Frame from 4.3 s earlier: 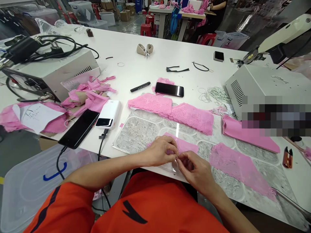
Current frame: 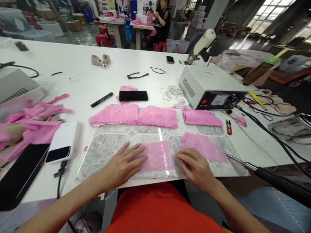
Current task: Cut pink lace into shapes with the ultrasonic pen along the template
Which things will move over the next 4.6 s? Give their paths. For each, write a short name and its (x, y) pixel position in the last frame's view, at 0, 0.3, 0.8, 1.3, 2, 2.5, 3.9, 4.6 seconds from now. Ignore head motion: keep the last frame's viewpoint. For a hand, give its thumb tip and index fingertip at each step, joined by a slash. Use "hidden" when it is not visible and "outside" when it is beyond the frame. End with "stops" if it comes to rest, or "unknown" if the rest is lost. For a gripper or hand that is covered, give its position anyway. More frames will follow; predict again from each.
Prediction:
sheer pink lace piece: (204, 146) (201, 148) (195, 156) (195, 155) (200, 155) (200, 155) hidden hidden
plain pink fabric piece: hidden hidden hidden hidden (205, 116) (202, 115) (206, 154) (196, 149)
left hand: (139, 165)/(147, 159) (172, 157)/(180, 154) (180, 153)/(185, 151) (182, 155)/(183, 153) (192, 118)/(190, 114) (191, 115)/(188, 117) (190, 160)/(189, 162) (224, 163)/(223, 162)
right hand: (181, 158)/(176, 157) (199, 159)/(193, 156) (221, 160)/(216, 154) (222, 156)/(217, 150) (223, 133)/(218, 131) (199, 120)/(196, 118) (230, 159)/(220, 153) (234, 158)/(228, 155)

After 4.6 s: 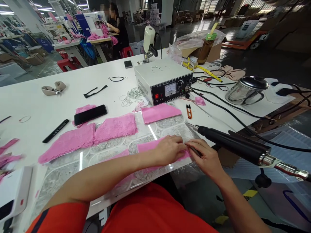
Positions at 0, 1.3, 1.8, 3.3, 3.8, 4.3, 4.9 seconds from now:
plain pink fabric piece: (158, 150) (164, 156) (140, 161) (102, 177) (102, 180) (107, 180) (112, 177)
left hand: (185, 154)/(186, 152) (183, 142)/(183, 147) (125, 141)/(125, 143) (76, 196)/(80, 199) (76, 198)/(79, 203) (81, 200)/(84, 205) (97, 198)/(103, 183)
right hand: (189, 147)/(184, 145) (193, 153)/(191, 153) (144, 168)/(148, 160) (125, 173)/(126, 176) (128, 172)/(128, 178) (133, 175)/(133, 180) (131, 157)/(127, 155)

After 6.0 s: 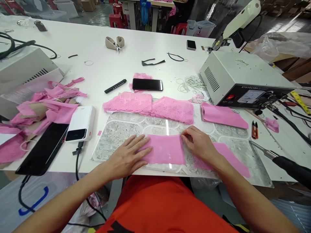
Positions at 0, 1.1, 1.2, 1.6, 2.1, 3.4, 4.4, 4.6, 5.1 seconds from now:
plain pink fabric piece: (225, 158) (219, 155) (220, 155) (222, 155) (223, 156) (229, 158) (221, 155) (220, 154) (224, 154)
left hand: (145, 160)/(152, 149) (196, 150)/(195, 152) (200, 153)/(198, 154) (202, 154)/(196, 154) (204, 155)/(198, 156) (203, 156)/(208, 154) (199, 149)/(202, 146) (200, 154)/(207, 150) (201, 152)/(208, 149)
right hand: (184, 136)/(183, 139) (238, 162)/(232, 160) (238, 162)/(232, 160) (238, 163)/(232, 161) (239, 163)/(233, 161) (264, 174)/(258, 169) (245, 166)/(242, 156) (240, 165)/(237, 155) (259, 177)/(260, 169)

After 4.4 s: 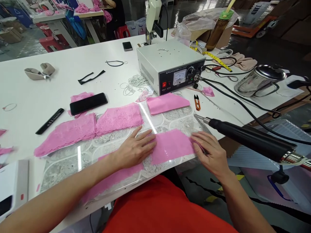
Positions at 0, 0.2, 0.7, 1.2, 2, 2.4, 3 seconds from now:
black ultrasonic cutting pen: (250, 139) (250, 139) (250, 139) (250, 139) (250, 139) (255, 138) (301, 158)
left hand: (152, 150)/(156, 145) (155, 154)/(162, 146) (155, 152)/(162, 145) (157, 156)/(167, 148) (168, 155)/(179, 148) unknown
right hand: (194, 144)/(188, 137) (190, 145)/(184, 138) (206, 148)/(201, 143) (206, 153)/(201, 150) (208, 152)/(206, 147) (233, 131)/(249, 115) outside/(291, 141)

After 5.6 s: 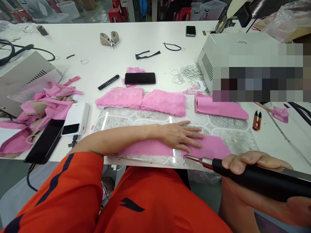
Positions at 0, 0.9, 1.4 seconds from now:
black ultrasonic cutting pen: (262, 179) (250, 177) (249, 176)
left hand: (189, 152)/(200, 149) (190, 150)/(202, 146) (158, 155)/(165, 155)
right hand: (306, 200)/(256, 165) (296, 201)/(251, 168) (287, 199)/(243, 162)

